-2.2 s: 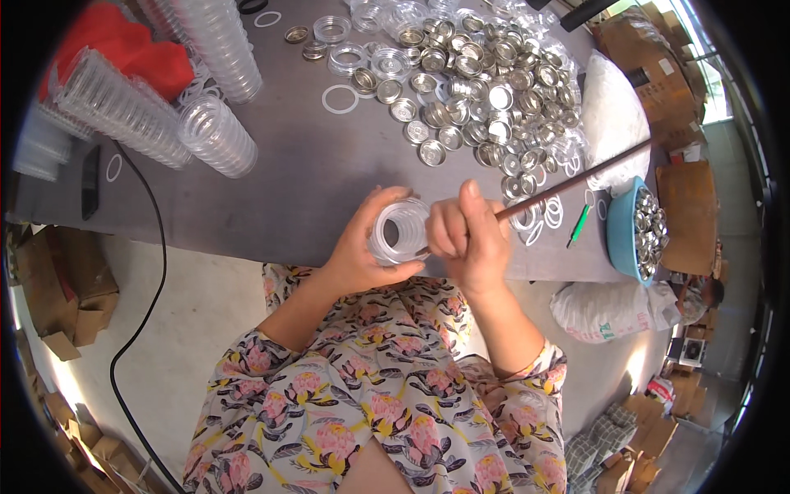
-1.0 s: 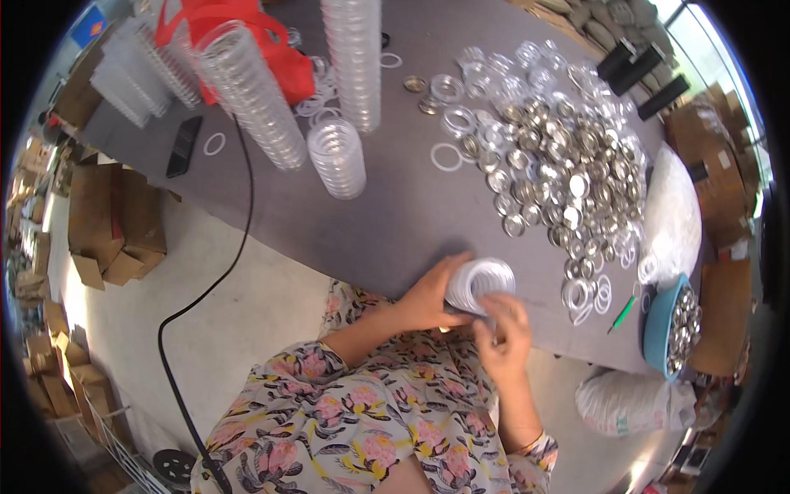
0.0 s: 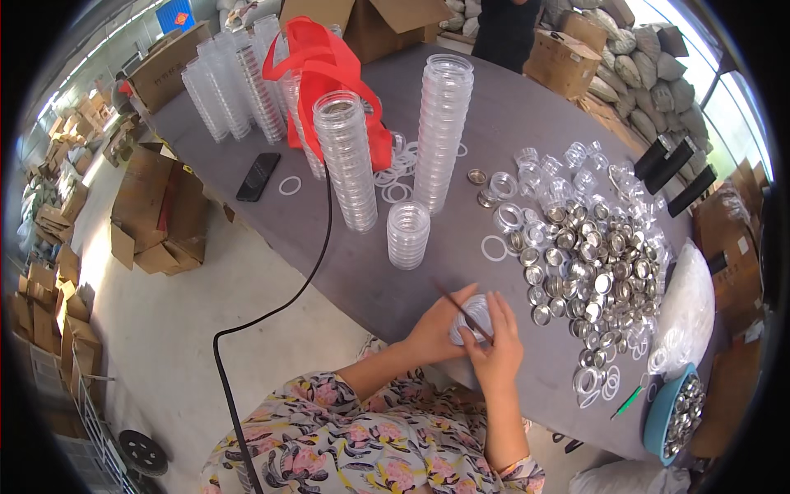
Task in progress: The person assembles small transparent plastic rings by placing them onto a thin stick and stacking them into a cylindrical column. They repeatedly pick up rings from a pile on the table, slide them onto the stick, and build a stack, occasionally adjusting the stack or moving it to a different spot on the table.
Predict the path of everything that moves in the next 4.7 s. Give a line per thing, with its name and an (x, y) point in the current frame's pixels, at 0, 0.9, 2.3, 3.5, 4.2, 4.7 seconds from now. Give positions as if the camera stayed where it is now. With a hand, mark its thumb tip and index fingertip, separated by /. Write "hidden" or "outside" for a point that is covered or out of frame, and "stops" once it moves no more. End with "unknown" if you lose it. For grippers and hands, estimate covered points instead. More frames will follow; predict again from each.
thin brown stick: (463, 311) (379, 151) (576, 360) (555, 384) (548, 368) (515, 379)
short stack of clear plastic rings: (474, 321) (408, 190) (398, 154) stops
clear plastic ring: hidden hidden hidden hidden (537, 202) (516, 225)
clear plastic ring: hidden hidden hidden hidden (533, 191) (508, 220)
left hand: (477, 345)/(473, 289) (420, 249)/(390, 201) (496, 260)/(506, 243) (546, 213)/(548, 185) (533, 201)/(534, 179) (518, 240)/(509, 206)
right hand: (467, 329)/(491, 296) (399, 207)/(410, 155) (566, 331)/(530, 336) (561, 359)/(552, 350) (552, 346)/(549, 340) (504, 351)/(526, 334)

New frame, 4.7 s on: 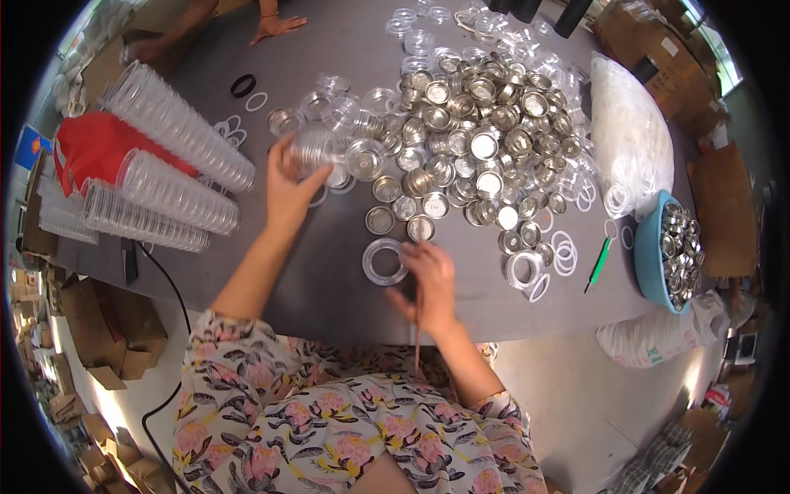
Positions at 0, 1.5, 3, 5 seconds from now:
thin brown stick: (418, 315) (412, 325) (441, 315) hidden
clear plastic ring: (321, 147) (403, 277) (412, 282) (412, 282)
clear plastic ring: (306, 149) (323, 244) (329, 248) (314, 242)
round metal lid: hidden hidden (332, 247) (319, 234)
left hand: (326, 164)/(303, 132) (319, 226)/(312, 221) (330, 269)/(331, 261) (314, 235)/(318, 233)
right hand: (391, 288)/(402, 259) (392, 294)/(408, 254) (428, 290)/(440, 265) (325, 265)/(322, 213)

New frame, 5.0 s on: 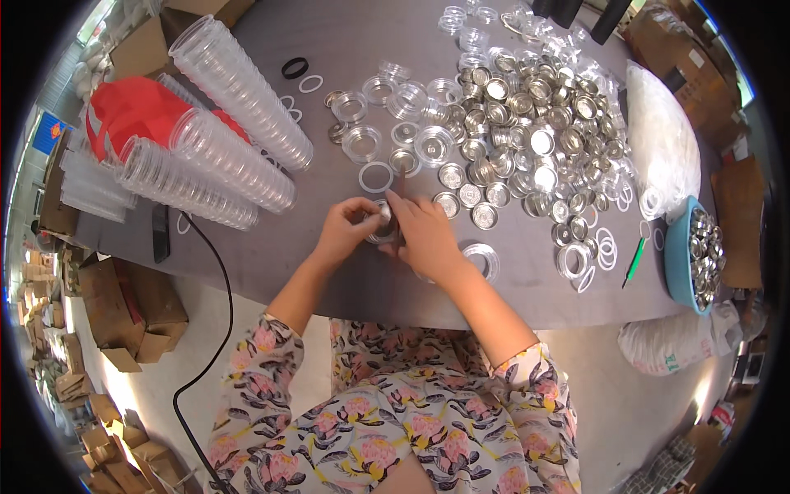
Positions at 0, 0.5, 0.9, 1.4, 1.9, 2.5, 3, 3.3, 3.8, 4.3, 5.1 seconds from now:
thin brown stick: hidden (428, 226) (447, 241) (515, 293) (513, 311) (517, 309) (526, 314) (532, 316) (542, 321) (517, 315) (532, 312)
clear plastic ring: (381, 222) (402, 195) stops
round metal lid: (381, 216) (361, 205) (345, 197) (337, 186) stops
thin white gasket ring: (375, 177) (375, 177) (378, 179) (402, 196) hidden hidden hidden hidden hidden hidden hidden
thin white gasket ring: hidden hidden hidden hidden hidden hidden hidden hidden (582, 198) (450, 295) (430, 259)
thin white gasket ring: hidden hidden hidden hidden hidden hidden hidden hidden (589, 199) (480, 281) (499, 276)
round metal lid: (446, 205) (446, 204) (446, 204) (536, 204) hidden hidden hidden hidden hidden hidden hidden
left hand: (379, 216)/(381, 215) (371, 192)/(370, 182) (364, 190)/(364, 180) (392, 213)/(398, 206) (485, 151)/(498, 145) (601, 186)/(612, 182) (608, 205)/(609, 200) (605, 209)/(609, 208) (594, 207)/(591, 199) (464, 287)/(466, 277) (423, 257)/(417, 247)
right hand: (387, 247)/(390, 194) (424, 213)/(426, 185) (437, 209)/(444, 187) (509, 257)/(518, 244) (500, 294)/(510, 273) (505, 299)/(508, 281) (501, 297)/(510, 283) (500, 295)/(507, 280) (530, 291)/(539, 273) (495, 270)/(491, 258) (518, 272)/(516, 259)

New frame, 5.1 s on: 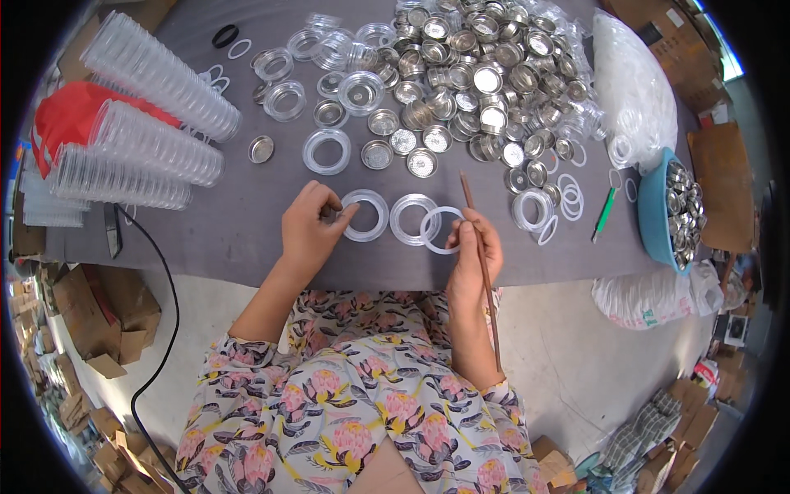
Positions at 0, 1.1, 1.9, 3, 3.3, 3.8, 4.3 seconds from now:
thin brown stick: (484, 269) (453, 270) (431, 240) (477, 270) (493, 280) (457, 278) (448, 276)
clear plastic ring: (415, 219) (415, 223) (431, 207) (440, 221) (431, 231) (425, 223) (423, 220)
thin white gasket ring: (442, 230) (414, 222) hidden hidden hidden hidden hidden
left hand: (355, 214)/(347, 203) (407, 250)/(412, 240) (408, 211)/(411, 193) (426, 252)/(438, 241) (418, 248)/(429, 240) (411, 248)/(422, 240) (407, 245)/(423, 216)
right hand: (464, 224)/(462, 210) (441, 235)/(445, 223) (411, 226)/(442, 204) (470, 224)/(445, 207) (487, 235)/(476, 229) (434, 255)/(450, 245) (420, 257)/(444, 240)

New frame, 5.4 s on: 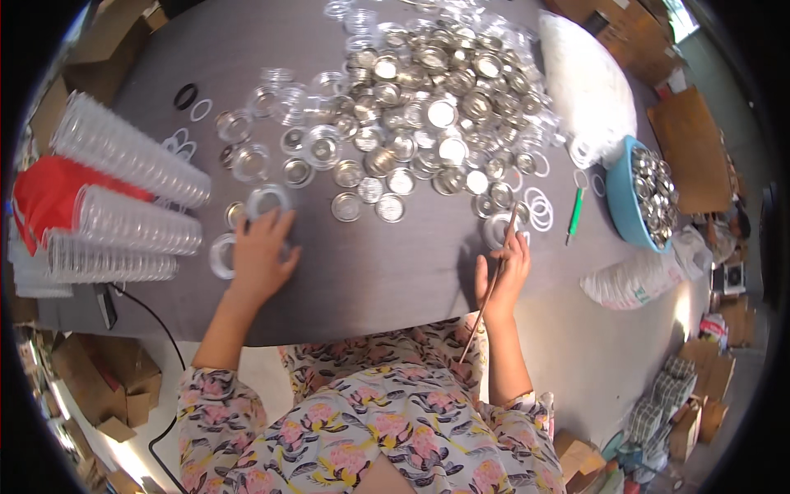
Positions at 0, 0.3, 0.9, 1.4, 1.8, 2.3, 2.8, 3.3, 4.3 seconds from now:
thin brown stick: (490, 284) (473, 281) (457, 302) (434, 304) (435, 305) (418, 298) (415, 320) (433, 310) (381, 296)
clear plastic ring: (227, 256) (215, 277) stops
clear plastic ring: (502, 230) (483, 227) (393, 262) (332, 252) (332, 252) (332, 252) (332, 252) (332, 252) (262, 232)
clear plastic ring: (251, 162) (251, 162) (251, 162) (259, 156) (311, 198) (378, 285) (380, 288) (383, 282) (302, 240)
thin white gasket ring: (510, 244) (506, 242) (432, 255) (397, 256) (397, 256) (397, 256) (394, 273) (383, 282) hidden
left hand: (299, 252)/(292, 213) (300, 225)/(296, 198) (384, 286)/(392, 275) (276, 172)/(267, 163) (321, 209)/(324, 196) (365, 315)/(376, 305) (368, 300)/(380, 287) (365, 300)/(372, 294) (311, 261)/(311, 208)
right hand: (479, 258)/(492, 253) (468, 254)/(474, 249) (444, 279)/(451, 275) (416, 285)/(422, 282) (421, 281)/(427, 276) (410, 277)/(412, 271) (401, 301)/(402, 296) (411, 289)/(422, 283) (356, 276)/(370, 257)

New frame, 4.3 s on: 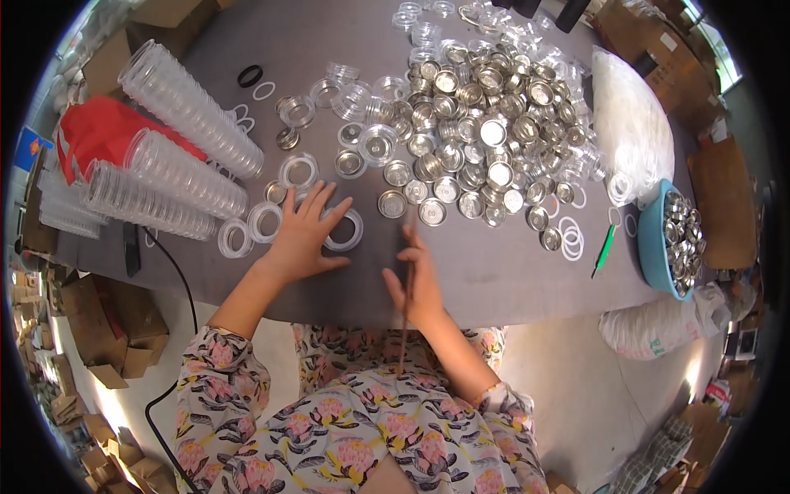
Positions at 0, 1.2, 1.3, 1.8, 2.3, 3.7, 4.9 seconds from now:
thin brown stick: (407, 294) (469, 298) (469, 306) (460, 303) (471, 316) (464, 323) (452, 316)
clear plastic ring: (378, 144) (454, 255) (450, 255) (448, 278) (392, 249) stops
clear plastic ring: (295, 111) (295, 111) (295, 111) (295, 111) (295, 111) (295, 111) (443, 282)
left hand: (345, 250)/(354, 200) (441, 286)/(446, 267) (432, 284)/(435, 269) (342, 170)/(338, 162) (354, 172)/(349, 165) (370, 215)/(378, 203) (347, 144)/(344, 125)
right hand: (386, 271)/(403, 255) (463, 258)/(465, 253) (463, 265)/(472, 260) (448, 277)/(463, 269) (454, 291)/(474, 286) (453, 304)/(468, 295) (435, 300)/(452, 292)

